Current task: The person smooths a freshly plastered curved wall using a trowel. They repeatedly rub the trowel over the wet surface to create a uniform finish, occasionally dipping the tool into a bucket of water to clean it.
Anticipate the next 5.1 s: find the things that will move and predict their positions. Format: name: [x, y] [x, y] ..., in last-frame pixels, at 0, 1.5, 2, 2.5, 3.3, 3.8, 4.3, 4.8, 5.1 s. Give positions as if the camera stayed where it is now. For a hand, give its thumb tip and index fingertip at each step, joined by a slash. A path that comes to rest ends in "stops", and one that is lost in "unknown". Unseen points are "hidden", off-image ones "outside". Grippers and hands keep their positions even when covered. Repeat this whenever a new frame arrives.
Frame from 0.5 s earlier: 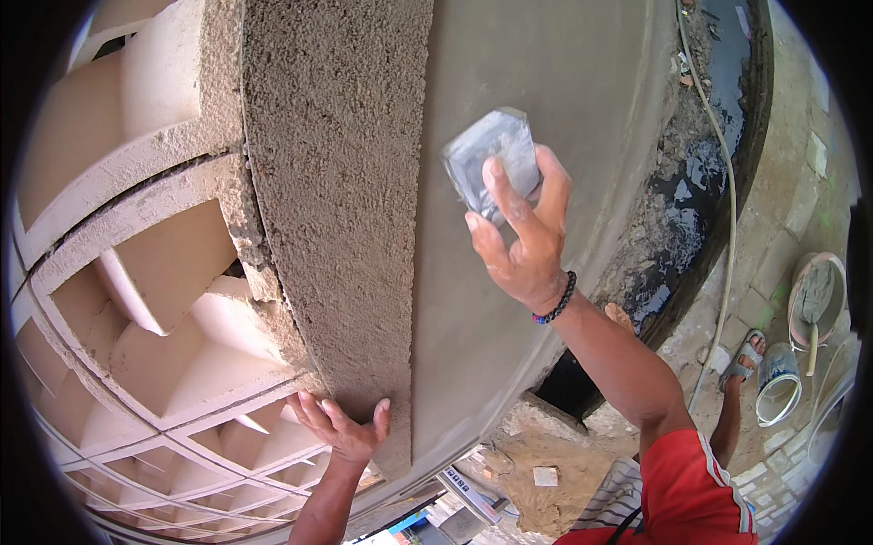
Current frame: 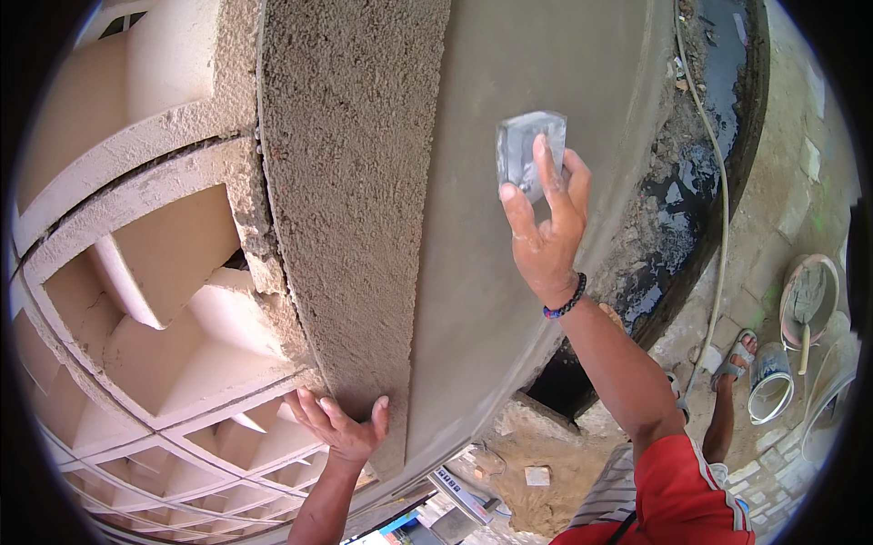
small grey plastering trowel: [531, 155] [505, 136] [523, 27] [610, 36] [617, 117] [598, 178] [587, 220] [570, 181] [623, 32]
right hand: [490, 212]/[512, 157] [510, 140]/[537, 84] [521, 55]/outside [577, 58]/[599, 34] [600, 120]/[616, 110] [582, 179]/[600, 169] [576, 217]/[593, 209] [554, 191]/[578, 162] [600, 41]/[615, 25]

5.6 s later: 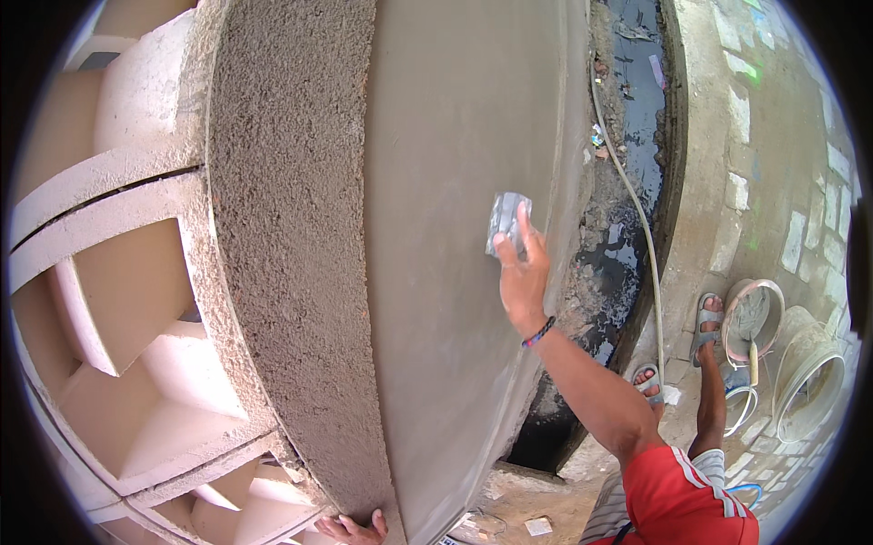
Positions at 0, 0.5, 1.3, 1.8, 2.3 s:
small grey plastering trowel: [509, 225] [428, 194] [462, 225] [486, 91] [531, 138]
right hand: [491, 234]/[511, 196] [445, 203]/[460, 149] [463, 241]/[480, 195] [480, 138]/[505, 96] [501, 130]/[516, 93]

